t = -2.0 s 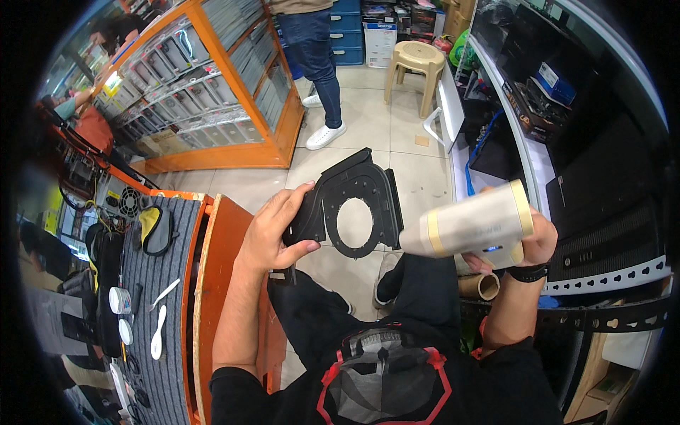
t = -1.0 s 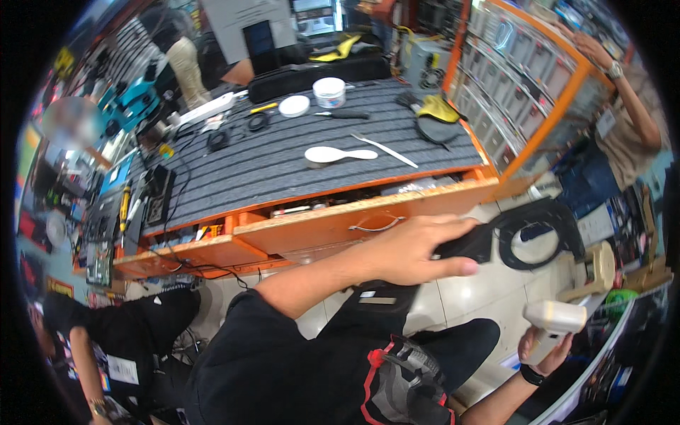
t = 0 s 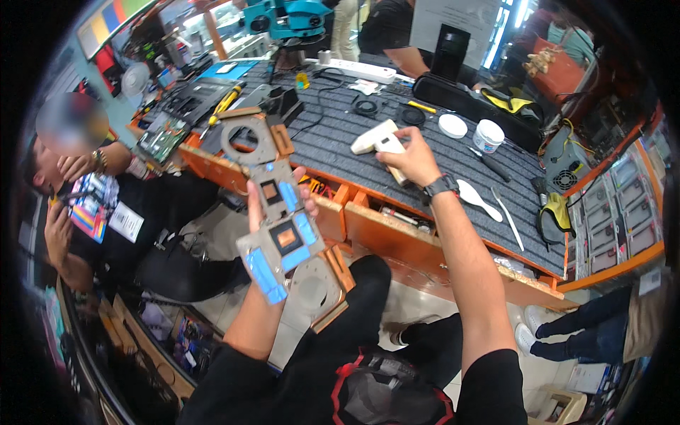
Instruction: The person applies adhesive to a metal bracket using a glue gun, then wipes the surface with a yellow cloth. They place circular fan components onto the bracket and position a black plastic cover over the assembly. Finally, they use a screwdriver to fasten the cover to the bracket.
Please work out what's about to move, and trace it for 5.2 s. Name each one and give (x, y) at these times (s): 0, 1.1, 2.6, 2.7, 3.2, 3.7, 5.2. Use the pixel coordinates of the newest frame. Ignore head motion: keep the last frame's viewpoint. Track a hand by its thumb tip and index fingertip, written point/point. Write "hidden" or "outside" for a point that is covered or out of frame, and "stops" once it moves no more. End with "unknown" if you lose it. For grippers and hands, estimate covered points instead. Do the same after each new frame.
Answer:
laptop heatsink bracket with blue pads: (280, 216) (307, 176) (336, 150) (333, 153) (342, 155) (399, 162) (420, 181)
cream handheld air blower gun: (384, 145) (478, 95) (483, 94) stops
thin white plastic spatula: (508, 219) (508, 219) (508, 219) (508, 219) (513, 193) (516, 172) hidden
left hand: (244, 183)/(301, 170) (277, 140)/(328, 128) (299, 131)/(333, 113) (304, 136)/(325, 117) (321, 136)/(330, 117) (384, 144)/(386, 130) (278, 265)/(312, 217)
right hand: (377, 156)/(397, 136) (488, 103)/(485, 90) (349, 208)/(368, 122) (345, 211)/(361, 129) (465, 177)/(460, 166) (518, 177)/(522, 179) (452, 155)/(460, 133)

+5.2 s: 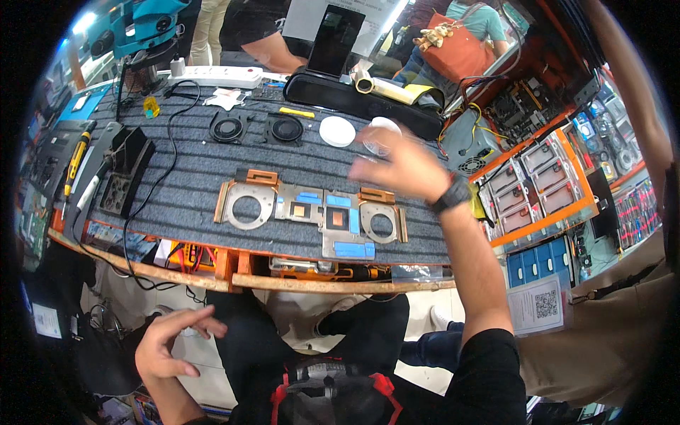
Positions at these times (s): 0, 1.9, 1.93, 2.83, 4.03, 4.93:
yellow and grey cloth: (476, 204) (463, 307) (460, 306) (434, 299) (450, 245) (394, 125)
left hand: (202, 381)/(208, 303) (455, 328)/(442, 313) (451, 330)/(439, 315) (454, 293)/(447, 269) (450, 264)/(449, 243) (382, 147)/(375, 97)
right hand: (357, 175)/(363, 143) (516, 306)/(491, 260) (506, 305)/(487, 263) (470, 278)/(449, 265) (481, 233)/(463, 210) (402, 137)/(395, 131)

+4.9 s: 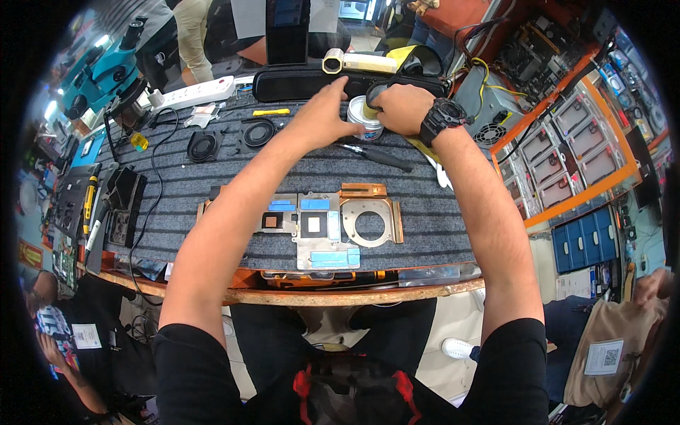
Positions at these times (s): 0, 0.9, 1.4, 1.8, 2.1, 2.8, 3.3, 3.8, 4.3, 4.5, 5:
yellow and grey cloth: (380, 101) (434, 142) (422, 131) (400, 215) (370, 216) (365, 214) (375, 230) (363, 204) (374, 198) (370, 196) (377, 199)
left hand: (361, 130)/(343, 76) (232, 149)/(232, 121) (231, 162)/(232, 134) (249, 231)/(255, 169) (255, 247)/(268, 182) (251, 235)/(268, 182) (248, 232)/(270, 178) (249, 231)/(269, 176) stops
right hand: (384, 113)/(378, 108) (416, 119)/(412, 115) (408, 112)/(401, 112) (412, 234)/(410, 223) (388, 243)/(382, 231) (385, 245)/(375, 229) (394, 256)/(381, 242) (385, 232)/(372, 217) (386, 228)/(380, 213) (388, 224)/(380, 207) (389, 229)/(381, 213)

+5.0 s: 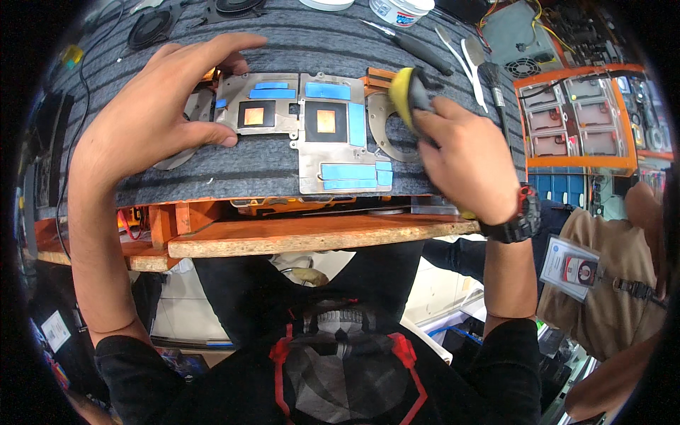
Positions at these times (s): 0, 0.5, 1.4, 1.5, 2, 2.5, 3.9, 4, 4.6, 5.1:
yellow and grey cloth: (410, 98) (381, 110) (408, 149) (399, 138) (406, 150) (429, 119) (421, 95) (423, 101) (435, 77) (416, 90)
right hand: (424, 141)/(412, 118) (407, 155)/(395, 134) (428, 186)/(415, 160) (427, 185)/(414, 158) (432, 193)/(415, 163) (430, 167)/(428, 134) (422, 127)/(419, 119) (429, 132)/(428, 121) (432, 110)/(429, 94) (423, 131)/(418, 114)

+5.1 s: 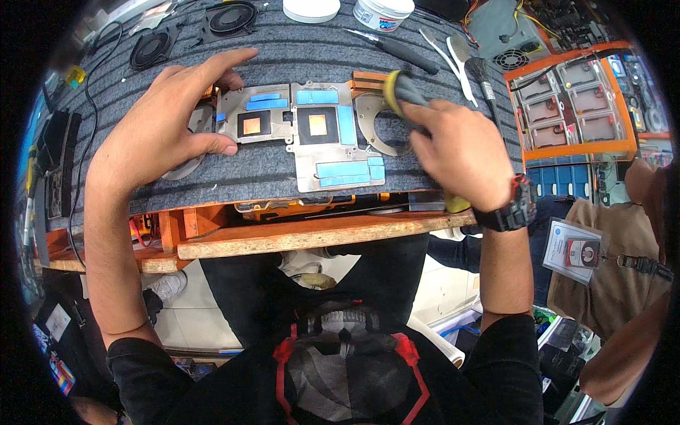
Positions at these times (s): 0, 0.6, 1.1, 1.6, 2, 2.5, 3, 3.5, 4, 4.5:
yellow and grey cloth: (402, 93) (419, 122) (397, 149) (376, 123) (432, 103) (403, 13) (438, 14) (277, 101) (177, 122) (175, 109)
left hand: (219, 151)/(250, 54) (220, 152)/(250, 53) (220, 150)/(248, 54) (221, 151)/(253, 53) (225, 153)/(255, 52) (182, 55)/outside (163, 39)/(159, 3) (149, 174)/(152, 67) (162, 174)/(158, 110) (161, 173)/(157, 110)
right hand: (411, 132)/(405, 116) (426, 167)/(426, 145) (413, 200)/(405, 169) (385, 162)/(382, 141) (445, 125)/(437, 126) (399, 5)/(402, 3) outside/(433, 10) (300, 123)/(296, 115) (188, 151)/(194, 134) (190, 141)/(186, 122)

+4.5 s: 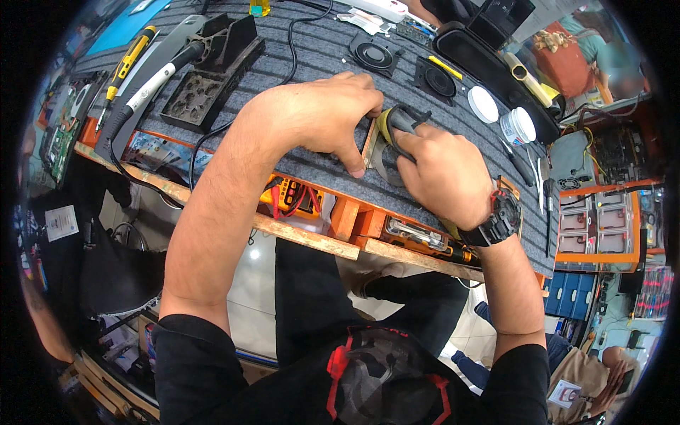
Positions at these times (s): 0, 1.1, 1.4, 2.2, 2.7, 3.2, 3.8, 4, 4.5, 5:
yellow and grey cloth: (397, 126) (396, 171) (388, 156) (407, 143) (419, 113) (410, 130) (418, 136) (423, 142) (395, 178) (403, 178)
right hand: (403, 160)/(397, 141) (416, 215)/(404, 190) (409, 197)/(399, 175) (418, 171)/(420, 156) (438, 133)/(433, 139) (431, 161)/(419, 144) (438, 169)/(423, 151) (442, 181)/(429, 162) (419, 215)/(411, 193) (421, 215)/(414, 193)

